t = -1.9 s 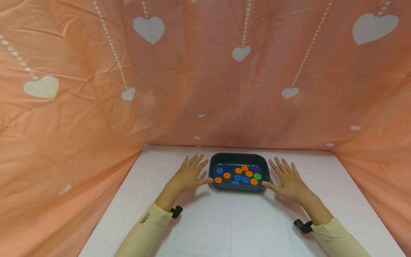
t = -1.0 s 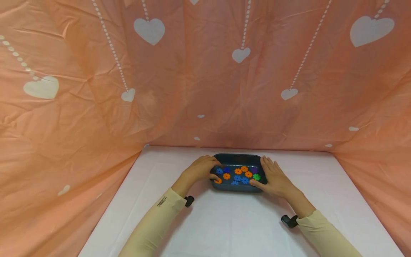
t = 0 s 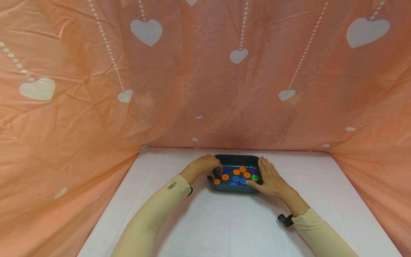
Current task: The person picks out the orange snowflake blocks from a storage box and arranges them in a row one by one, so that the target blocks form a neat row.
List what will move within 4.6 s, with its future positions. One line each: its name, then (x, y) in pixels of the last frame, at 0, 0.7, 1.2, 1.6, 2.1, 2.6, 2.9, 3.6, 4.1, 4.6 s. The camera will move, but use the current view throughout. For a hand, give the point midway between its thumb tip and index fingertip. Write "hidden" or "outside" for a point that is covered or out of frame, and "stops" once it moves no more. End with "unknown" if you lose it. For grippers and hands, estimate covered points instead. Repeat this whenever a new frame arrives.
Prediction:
orange snowflake block: (216, 181) (216, 181) (217, 182) (218, 181) (218, 180) (221, 173) (219, 168) (203, 163) (198, 170) (198, 173)
left hand: (215, 179) (215, 182) (215, 182) (215, 182) (216, 182) (219, 175) (216, 169) (200, 165) (196, 172) (196, 176)

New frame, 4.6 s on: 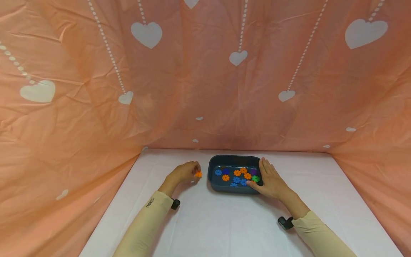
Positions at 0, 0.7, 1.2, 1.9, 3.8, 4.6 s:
left hand: (196, 177) (197, 177) (204, 167) (220, 173) (223, 180) (223, 177)

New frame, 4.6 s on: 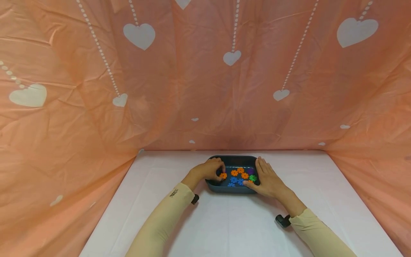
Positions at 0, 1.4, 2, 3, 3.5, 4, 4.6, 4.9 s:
orange snowflake block: (223, 176) (200, 166) (191, 171) (191, 175) stops
left hand: (221, 177) (197, 168) (189, 173) (187, 178) (186, 179) (188, 175) (206, 162) (216, 163)

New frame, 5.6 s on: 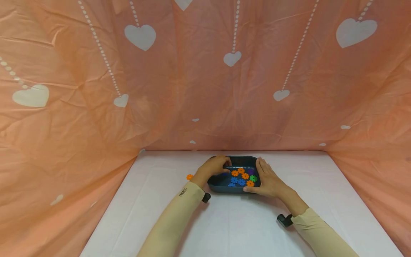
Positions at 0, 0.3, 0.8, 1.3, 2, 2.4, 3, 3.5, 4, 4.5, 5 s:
orange snowflake block: (234, 173) (234, 173) (234, 173) (235, 173) (234, 172) (233, 170) (226, 165) (213, 163) (199, 165) (188, 171) (183, 176)
left hand: (228, 170) (231, 172) (232, 173) (232, 174) (231, 174) (231, 172) (223, 167) (210, 165) (196, 167) (185, 174) (179, 178)

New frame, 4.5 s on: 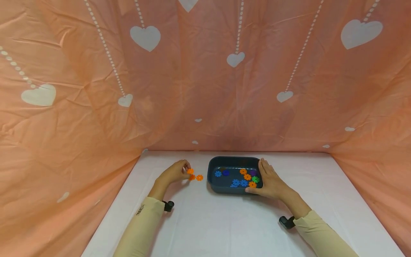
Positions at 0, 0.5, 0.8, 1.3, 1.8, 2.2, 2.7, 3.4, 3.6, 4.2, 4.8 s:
left hand: (187, 174) (181, 178) (181, 179) (182, 179) (184, 175) (197, 168) (216, 168) (233, 171) (236, 172) (240, 173) (240, 173)

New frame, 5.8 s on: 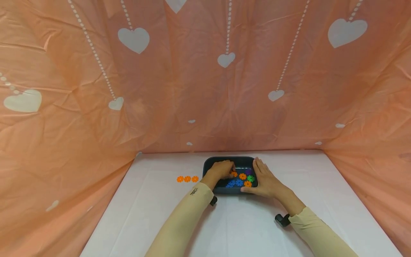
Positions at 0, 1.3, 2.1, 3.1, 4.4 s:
orange snowflake block: (234, 174) (226, 168) (207, 165) (181, 172) (173, 178)
left hand: (232, 175) (223, 170) (205, 167) (179, 175) (170, 181)

